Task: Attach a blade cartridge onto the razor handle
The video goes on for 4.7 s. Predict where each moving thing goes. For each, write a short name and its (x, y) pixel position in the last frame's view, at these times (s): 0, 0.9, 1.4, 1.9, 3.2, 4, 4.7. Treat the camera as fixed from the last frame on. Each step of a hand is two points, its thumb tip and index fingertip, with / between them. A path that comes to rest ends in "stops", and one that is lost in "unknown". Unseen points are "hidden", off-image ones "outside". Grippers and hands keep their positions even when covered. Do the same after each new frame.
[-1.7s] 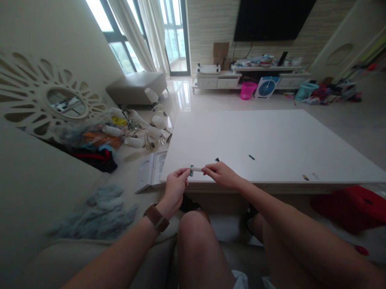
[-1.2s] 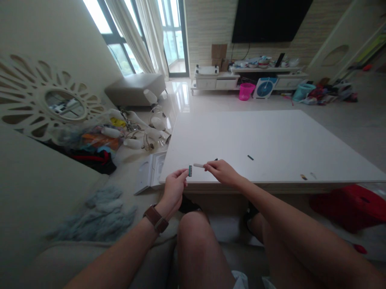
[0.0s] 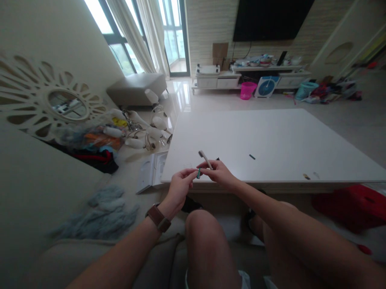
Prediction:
right hand: (199, 170)/(197, 170) (199, 175)/(199, 172) (198, 176)/(199, 173) (198, 175)/(199, 172) (199, 175)/(202, 173) (201, 169)/(204, 166) (201, 172)/(202, 172)

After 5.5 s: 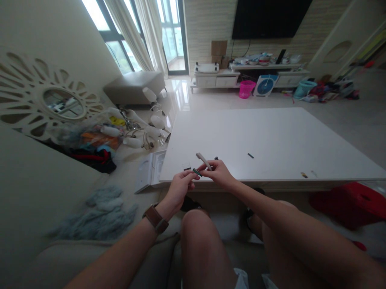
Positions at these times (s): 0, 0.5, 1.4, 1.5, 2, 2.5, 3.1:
small white cleaning brush: (204, 161) (199, 166) (199, 173) (199, 174) (196, 176) (238, 144) (244, 162)
razor blade cartridge: (197, 173) (197, 172) (195, 180) (195, 180) (194, 181) (235, 150) hidden
left hand: (198, 174)/(199, 176) (199, 174)/(199, 177) (198, 176)/(199, 178) (199, 178)/(199, 179) (196, 178)/(198, 179) (214, 208)/(216, 211) (213, 224)/(206, 227)
right hand: (199, 172)/(198, 172) (197, 176)/(198, 175) (199, 177)/(202, 181) (198, 178)/(202, 181) (200, 179)/(193, 177) (236, 152)/(237, 151) (251, 163)/(243, 161)

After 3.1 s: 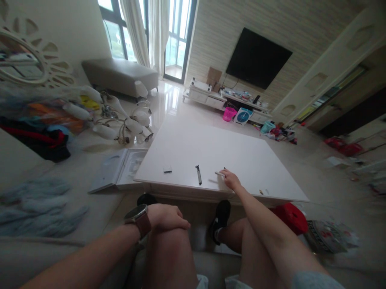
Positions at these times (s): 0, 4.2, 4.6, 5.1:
small white cleaning brush: (220, 174) (175, 172) (165, 172) (168, 174)
left hand: (190, 225)/(181, 229) (182, 219)/(180, 220) (177, 220)/(176, 219) (181, 221)/(180, 222)
right hand: (226, 176)/(220, 173) (178, 177)/(177, 174) (167, 175)/(166, 175) (169, 178)/(169, 178)

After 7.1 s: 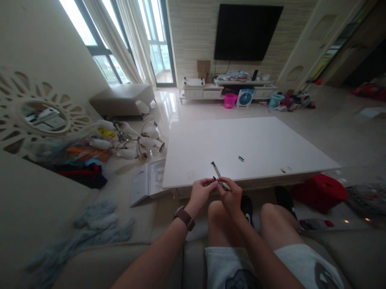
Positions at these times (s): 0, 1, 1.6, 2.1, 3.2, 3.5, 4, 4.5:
small white cleaning brush: (224, 185) (223, 153) (208, 170) (202, 169) (202, 166) (202, 172) stops
razor blade cartridge: (215, 179) (204, 175) (201, 172) (194, 168) (195, 170) (197, 171) stops
left hand: (219, 182)/(217, 181) (205, 175)/(204, 175) (201, 174)/(202, 173) (194, 169)/(194, 168) (195, 171)/(195, 171) (198, 172)/(197, 172) stops
right hand: (218, 183)/(218, 179) (228, 155)/(223, 160) (211, 170)/(212, 176) (205, 169)/(205, 177) (204, 163)/(210, 173) (203, 169)/(211, 178) stops

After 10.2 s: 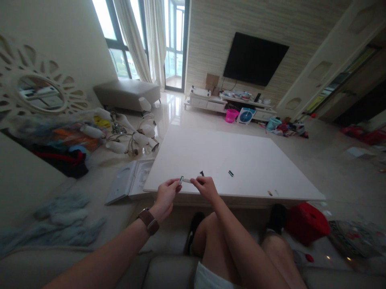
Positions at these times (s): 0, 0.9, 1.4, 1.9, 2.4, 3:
small white cleaning brush: (188, 181) (191, 175) (188, 180) (197, 173) (195, 178) (192, 180)
right hand: (192, 178)/(197, 187) (193, 176)/(197, 185) (192, 178)/(194, 187) (195, 176)/(198, 183) (189, 181)/(188, 180) (186, 187)/(186, 185)

